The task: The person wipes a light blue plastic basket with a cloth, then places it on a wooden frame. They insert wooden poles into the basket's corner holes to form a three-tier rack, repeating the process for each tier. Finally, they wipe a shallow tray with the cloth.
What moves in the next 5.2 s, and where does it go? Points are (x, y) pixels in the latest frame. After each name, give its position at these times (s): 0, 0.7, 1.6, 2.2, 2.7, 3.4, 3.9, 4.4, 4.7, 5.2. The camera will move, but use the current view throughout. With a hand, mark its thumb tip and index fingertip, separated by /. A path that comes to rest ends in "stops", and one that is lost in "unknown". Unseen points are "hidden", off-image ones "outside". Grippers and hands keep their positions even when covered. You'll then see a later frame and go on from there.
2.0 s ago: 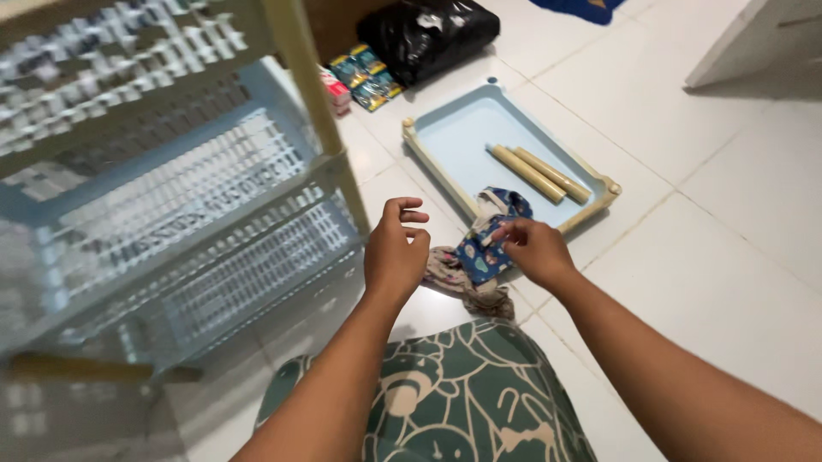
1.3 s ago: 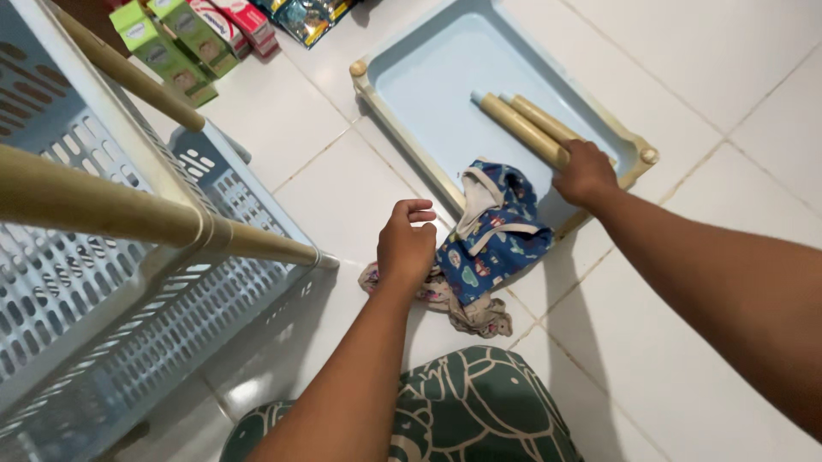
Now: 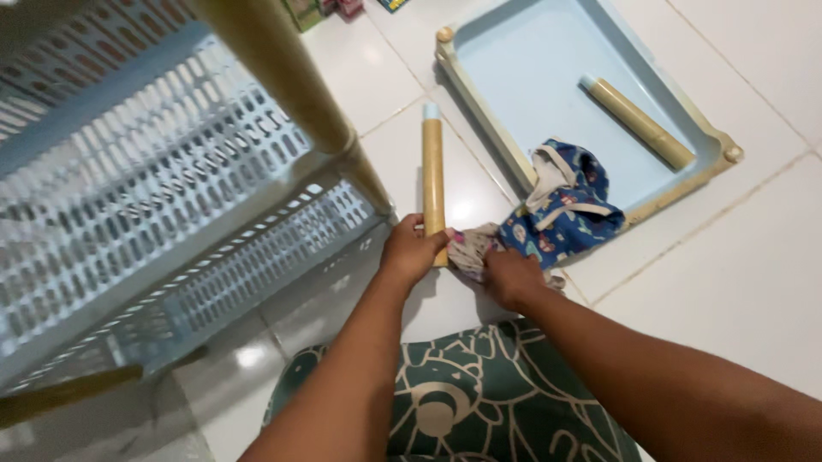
wooden pole with blue tip: (434, 186) (487, 206) (476, 212) (457, 164) (485, 228) (527, 230) (535, 192) (517, 154) (504, 153) (464, 115)
beige floral cloth: (478, 252) (502, 179) (465, 235) (460, 246) stops
blue patterned cloth: (563, 208) (563, 208) (563, 208) (557, 201) (545, 213) (528, 165) (525, 176) (518, 231) (511, 279) (511, 279)
left hand: (452, 234)/(431, 222) (487, 272)/(466, 236) (494, 158)/(467, 186) (468, 122)/(452, 143) (502, 198)/(484, 197) (525, 196)/(516, 208) (454, 174)/(470, 177) (533, 119)/(508, 120) (518, 127)/(487, 115) (321, 148)/(304, 199)
right hand: (484, 290)/(485, 262) (532, 149)/(521, 141) (481, 219)/(475, 213) (536, 228)/(537, 204) (579, 176)/(565, 183) (571, 125)/(546, 132) (554, 135)/(521, 150) (543, 180)/(525, 187) (534, 190)/(543, 171) (459, 69)/(434, 104)

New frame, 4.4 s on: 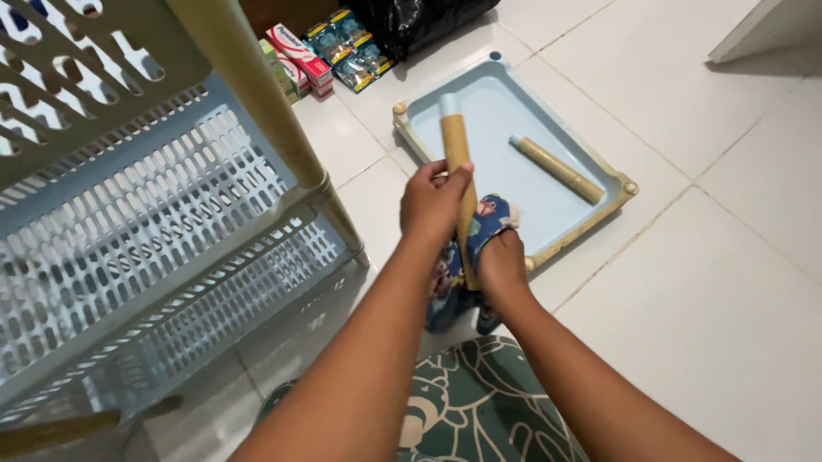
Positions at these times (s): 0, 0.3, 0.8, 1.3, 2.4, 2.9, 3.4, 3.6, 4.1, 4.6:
light blue tiered basket rack: (154, 225) (154, 225) (154, 225) (74, 219) outside (89, 223) (86, 210) (91, 194) outside (11, 241)
wooden pole with blue tip: (460, 193) (448, 191) (411, 162) (380, 170) (388, 203) (364, 183) (281, 212) (207, 257) (242, 262) (189, 305)
blue patterned cloth: (469, 257) (469, 303) stops
left hand: (468, 165)/(452, 168) (455, 170)/(433, 164) (302, 192)/(285, 238) (208, 232)/(202, 253) (227, 263)/(120, 311) (30, 336)/outside (104, 260)/(122, 265) outside (121, 299)/outside outside
right hand: (484, 214)/(473, 222) (479, 223)/(486, 209) (404, 128)/(390, 154) (380, 145)/(363, 164) (376, 175)/(367, 186) (319, 182)/(339, 159) (240, 160)/(218, 185) (150, 234)/(166, 255) (208, 254)/(221, 237) (165, 272)/(128, 255)

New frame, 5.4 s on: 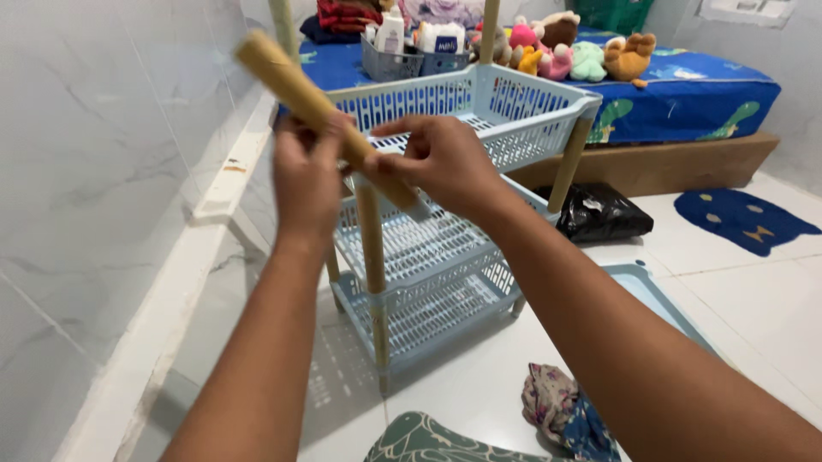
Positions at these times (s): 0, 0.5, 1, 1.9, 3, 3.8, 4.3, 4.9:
light blue tiered basket rack: (430, 231) (430, 231) (430, 231) (430, 231) (435, 223) (388, 278) stops
wooden pole with blue tip: (334, 126) (260, 56) (344, 22) (332, 38) (300, 53) (298, 91) hidden hidden
left hand: (337, 111)/(331, 108) (263, 32)/(247, 38) (373, 32)/(336, 3) outside/(344, 14) (332, 104)/(305, 102) (460, 290)/(448, 271) (545, 374)/(546, 368) (567, 369)/(568, 365)
right hand: (377, 161)/(382, 136) (406, 158)/(396, 146) (406, 162)/(400, 147) (387, 166)/(389, 159) (476, 158)/(490, 143) (571, 327)/(588, 311) (647, 429)/(650, 421) (695, 416)/(711, 394)

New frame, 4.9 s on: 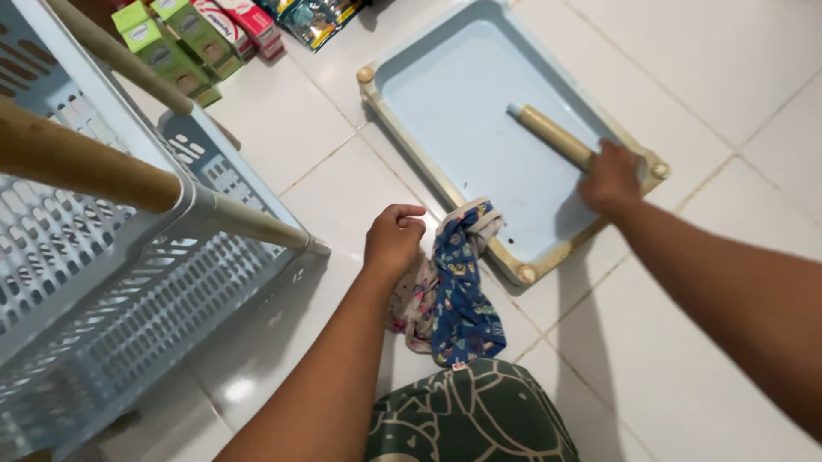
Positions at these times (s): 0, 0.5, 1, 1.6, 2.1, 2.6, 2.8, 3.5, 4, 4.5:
wooden pole with blue tip: (560, 140) (488, 142) (336, 250) (307, 349) (317, 408) (391, 342) (362, 391) (320, 269) (295, 211) (343, 337)
beige floral cloth: (412, 302) (412, 302) (408, 289) (404, 270) (406, 243) (399, 295) (383, 305) (385, 300) stops
left hand: (418, 225)/(420, 214) (437, 223)/(435, 214) (387, 269)/(378, 259) (395, 328)/(385, 296) (426, 323)/(432, 316) (398, 232)/(386, 261) (387, 206)/(396, 239) (389, 182)/(384, 216) (357, 148)/(357, 174) (403, 275)/(391, 259)
right hand: (584, 177)/(600, 141) (487, 201)/(506, 183) (413, 300)/(433, 307) (448, 185)/(453, 165) (468, 180)/(447, 175) (432, 225)/(413, 230) (401, 249)/(388, 260) (393, 252)/(396, 225) (439, 272)/(440, 244) (481, 254)/(474, 260)

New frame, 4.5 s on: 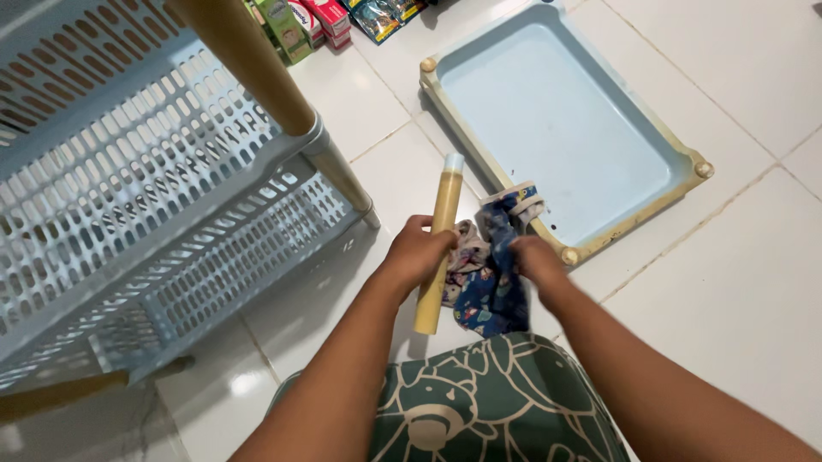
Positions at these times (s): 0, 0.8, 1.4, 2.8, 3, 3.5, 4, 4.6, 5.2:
wooden pole with blue tip: (439, 244) (506, 238) (477, 182) (514, 24) outside hidden hidden hidden hidden
blue patterned cloth: (497, 267) (512, 186) (473, 244) (501, 233) stops
left hand: (452, 240)/(438, 228) (487, 214)/(492, 243) (456, 166)/(458, 182) (375, 65)/(379, 100) outside/(268, 20) unknown
right hand: (515, 238)/(507, 244) (562, 148)/(530, 164) (484, 210)/(469, 216) (430, 128)/(421, 71) outside unknown

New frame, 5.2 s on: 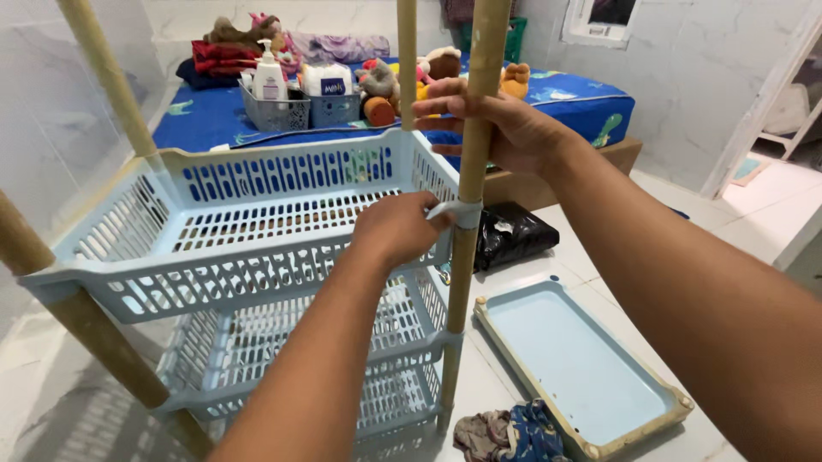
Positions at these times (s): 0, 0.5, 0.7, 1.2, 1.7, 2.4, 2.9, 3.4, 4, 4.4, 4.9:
wooden pole with blue tip: (482, 96) (480, 96) (485, 88) (487, 106) (477, 153) (477, 153) (477, 153) hidden hidden hidden hidden
beige floral cloth: (483, 435) (483, 435) (483, 435) (483, 435) (483, 435) (483, 435) (548, 365) (600, 333) (641, 374) (657, 433) (678, 410)
shallow light blue tray: (575, 363) (575, 363) (575, 363) (575, 363) (575, 363) (575, 363) (575, 363) (575, 363) (575, 363) (560, 380) (555, 368)
left hand: (454, 218)/(439, 211) (446, 236)/(432, 224) (450, 232)/(434, 222) (454, 238)/(436, 223) (441, 240)/(437, 200) (491, 441)/(481, 410) (493, 420)/(488, 399) (527, 363)/(525, 360) (548, 453)/(535, 445) outside/(531, 457) (548, 443)/(535, 440)
right hand: (451, 101)/(436, 96) (446, 83)/(460, 117) (453, 75)/(450, 97) (459, 113)/(464, 111) (486, 200)/(485, 193) outside outside/(485, 461) (643, 362)/(626, 353) outside outside (698, 390)/(689, 397)

